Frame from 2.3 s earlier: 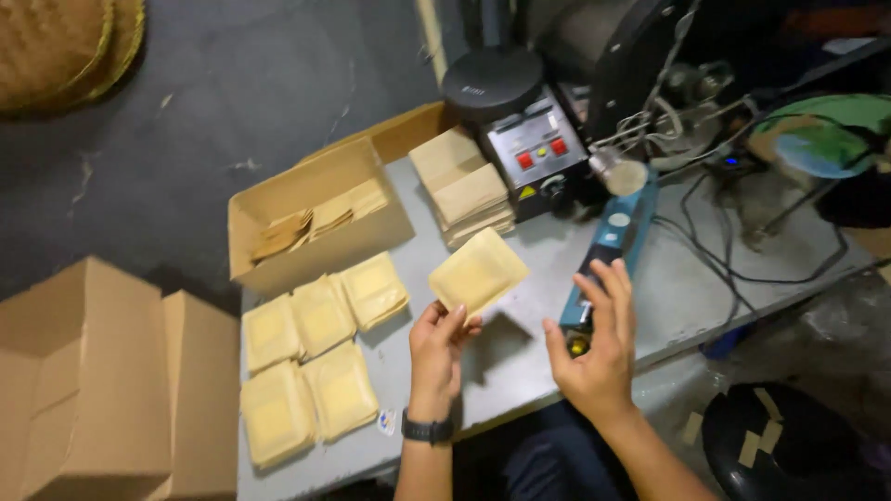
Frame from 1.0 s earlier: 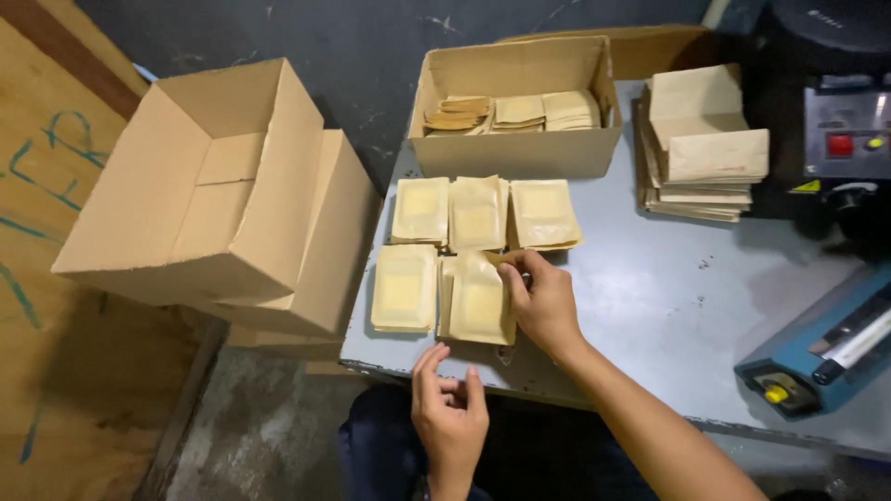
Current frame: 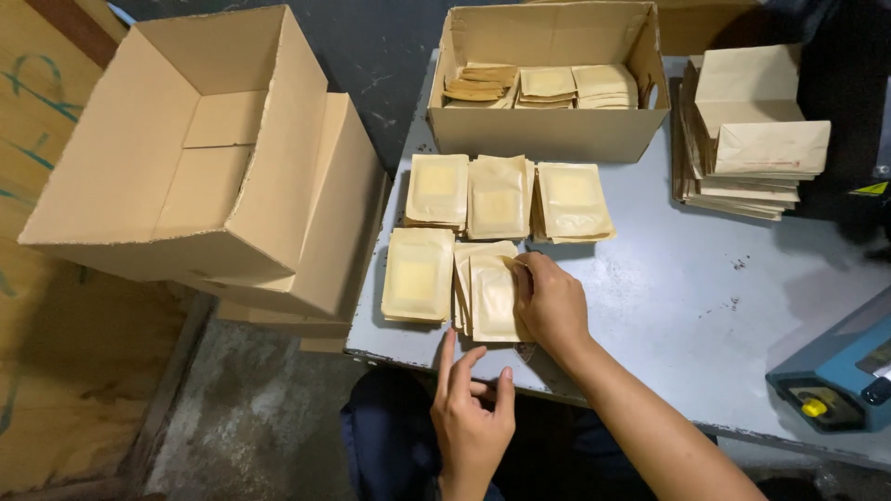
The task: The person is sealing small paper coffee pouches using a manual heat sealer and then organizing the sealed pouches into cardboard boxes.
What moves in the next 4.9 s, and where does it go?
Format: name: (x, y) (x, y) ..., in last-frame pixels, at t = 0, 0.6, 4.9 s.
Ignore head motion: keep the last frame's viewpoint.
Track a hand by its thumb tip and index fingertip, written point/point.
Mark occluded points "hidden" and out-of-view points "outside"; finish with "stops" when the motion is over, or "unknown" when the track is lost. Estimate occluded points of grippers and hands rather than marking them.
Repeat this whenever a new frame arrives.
left hand: (506, 371)/(489, 353) (496, 362)/(491, 353) (712, 161)/(700, 158)

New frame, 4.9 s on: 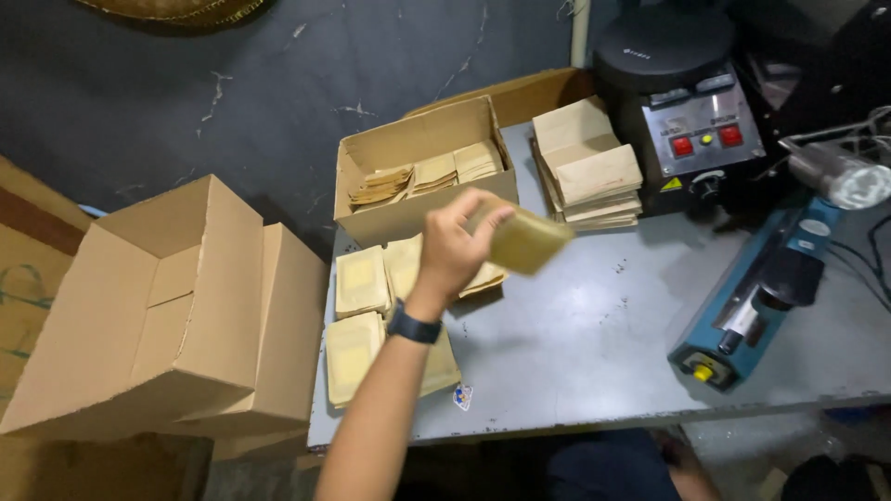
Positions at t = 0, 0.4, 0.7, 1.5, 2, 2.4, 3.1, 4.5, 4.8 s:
tan paper coffee pouch: (525, 241) (606, 408) (607, 441) (641, 371) (685, 276) (708, 258) (709, 259) (712, 269) (712, 271)
blue heat sealer's lever with black handle: (787, 280) (787, 280) (787, 280) (787, 280) (787, 280) (787, 280) (772, 292) (753, 307) (756, 305)
left hand: (512, 212)/(506, 211) (621, 381)/(617, 376) (621, 409)/(613, 401) (623, 350)/(612, 321) (666, 247)/(657, 232) (712, 242)/(691, 220) (712, 240)/(692, 219) (696, 258)/(680, 239) (697, 259)/(679, 241)

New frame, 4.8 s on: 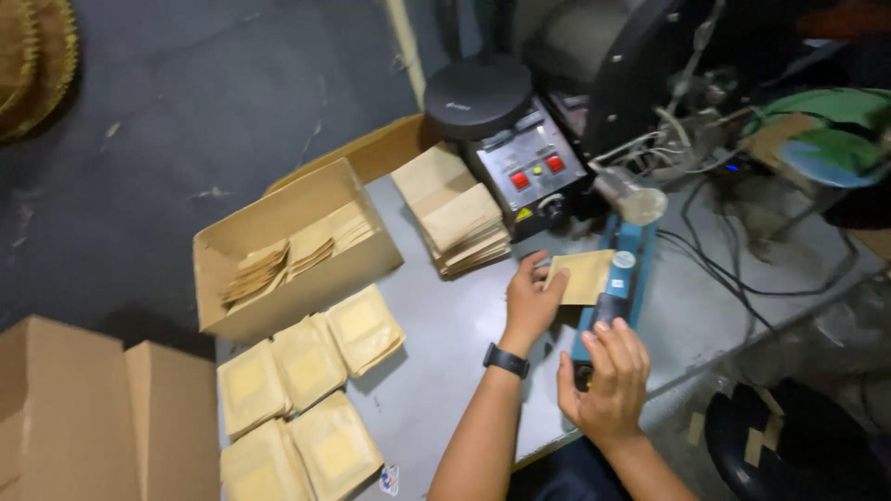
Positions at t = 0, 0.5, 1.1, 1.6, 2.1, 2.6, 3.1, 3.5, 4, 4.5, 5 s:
blue heat sealer's lever with black handle: (610, 312) (607, 311) (607, 315) (608, 315) (609, 315) (609, 316) (609, 315) (618, 292) (620, 292) (618, 304) (621, 306)
left hand: (564, 271)/(547, 255) (563, 270)/(547, 254) (564, 273)/(550, 255) (564, 273)/(551, 256) (566, 274)/(551, 256) (566, 274)/(553, 256) (565, 278)/(549, 254) (556, 288)/(542, 248) (558, 291)/(555, 274) (568, 305)/(564, 274) (567, 293)/(560, 263)
right hand: (565, 355)/(586, 335) (565, 352)/(586, 334) (566, 351)/(586, 337) (567, 352)/(586, 338) (568, 352)/(587, 339) (568, 354)/(586, 339) (567, 358)/(587, 336) (565, 330)/(595, 299) (564, 323)/(592, 294) (564, 339)/(585, 314) (569, 342)/(586, 316)

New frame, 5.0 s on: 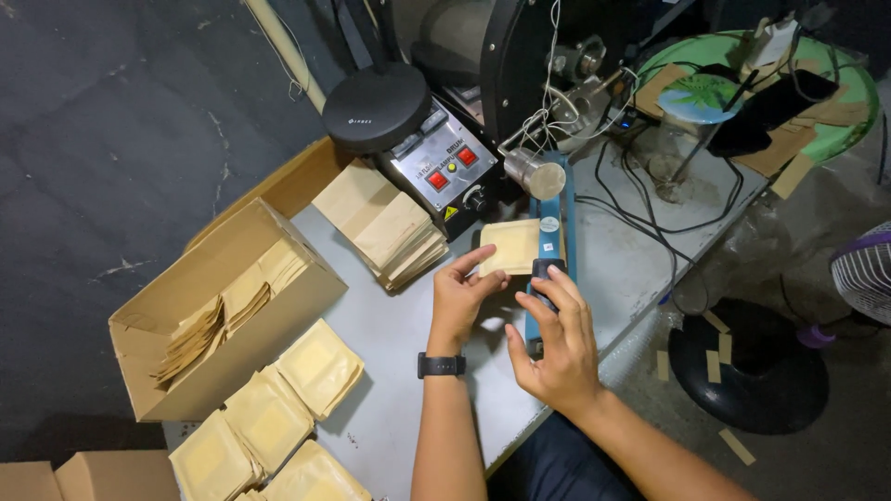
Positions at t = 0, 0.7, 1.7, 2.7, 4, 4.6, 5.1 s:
left hand: (503, 276)/(491, 250) (494, 273)/(487, 246) (498, 274)/(490, 248) (498, 276)/(489, 249) (495, 258)/(491, 249) (504, 262)/(498, 252) (507, 262)/(497, 252)

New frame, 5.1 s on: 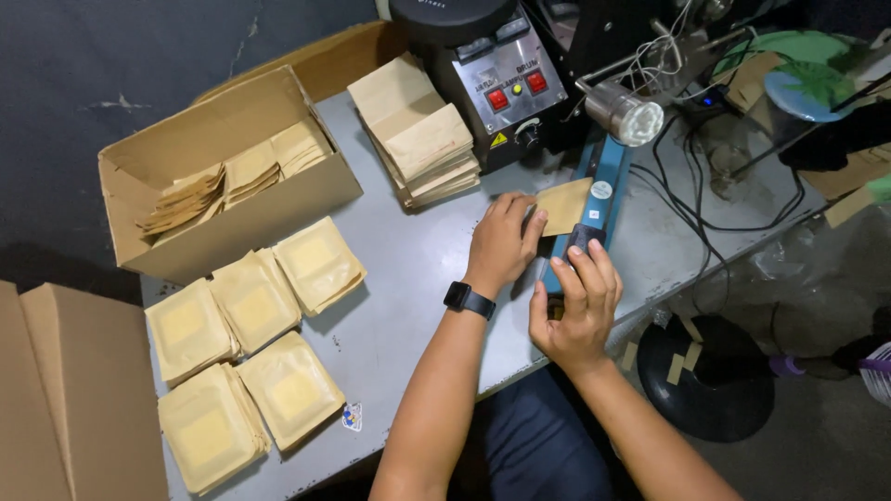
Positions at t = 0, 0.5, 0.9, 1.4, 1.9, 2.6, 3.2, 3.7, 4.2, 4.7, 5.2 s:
tan paper coffee pouch: (561, 207) (563, 206) (560, 208) (558, 208) (558, 208) (554, 211) (546, 207) (546, 206) (521, 197) (452, 279) (442, 384)
blue heat sealer's lever with black handle: (585, 245) (583, 245) (583, 245) (582, 246) (582, 248) (582, 247) (578, 247) (582, 245) (601, 227) (607, 217) (607, 217)
left hand: (546, 212)/(535, 200) (547, 214)/(535, 202) (547, 213)/(536, 201) (546, 212)/(538, 201) (547, 212)/(537, 204) (537, 240)/(537, 201) (539, 233)/(527, 183) (536, 216)/(527, 195) (498, 200)/(499, 182) (433, 314)/(424, 308) (421, 426)/(387, 393)
right hand: (540, 282)/(553, 259) (541, 281)/(554, 259) (541, 281)/(553, 260) (543, 280)/(552, 261) (543, 284)/(552, 264) (543, 284)/(552, 264) (544, 285)/(553, 264) (541, 290)/(555, 262) (571, 305)/(607, 265) (510, 341)/(540, 288) (459, 361)/(471, 391)

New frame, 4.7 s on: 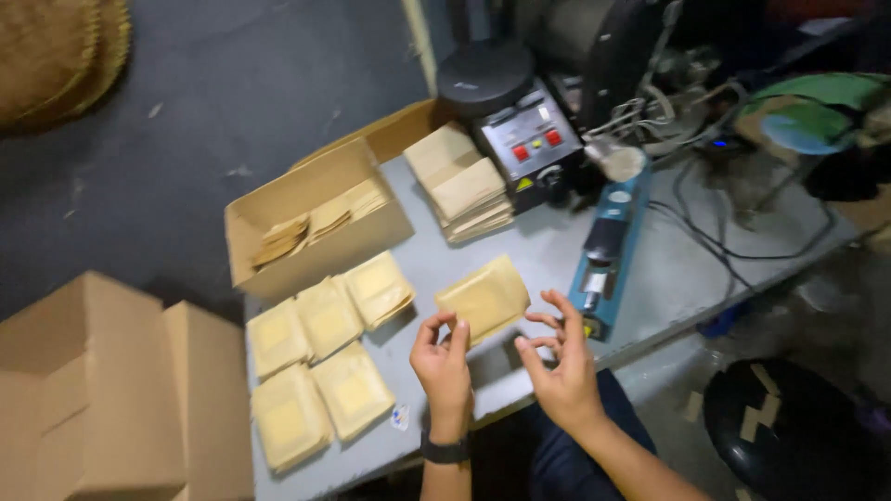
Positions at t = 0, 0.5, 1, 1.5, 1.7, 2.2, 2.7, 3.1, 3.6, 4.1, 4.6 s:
tan paper coffee pouch: (483, 301) (475, 389) (450, 403) (357, 355) (341, 389) (355, 374) (349, 380) stops
left hand: (461, 323)/(454, 318) (447, 415)/(421, 388) (397, 430)/(397, 425) (328, 447)/(315, 439) (334, 449)/(322, 439) (340, 446)/(332, 439) (316, 441)/(320, 435) (292, 413)/(292, 412) (259, 338)/(261, 338) (271, 228)/(269, 227) (289, 217)/(290, 220)
right hand: (521, 341)/(548, 297) (480, 360)/(491, 388) (449, 385)/(450, 402) (372, 380)/(355, 375) (329, 413)/(309, 407) (355, 419)/(331, 410) (342, 414)/(329, 407) (332, 345)/(323, 339) (334, 236)/(330, 234) (343, 234)/(335, 231) (340, 232)/(332, 230)

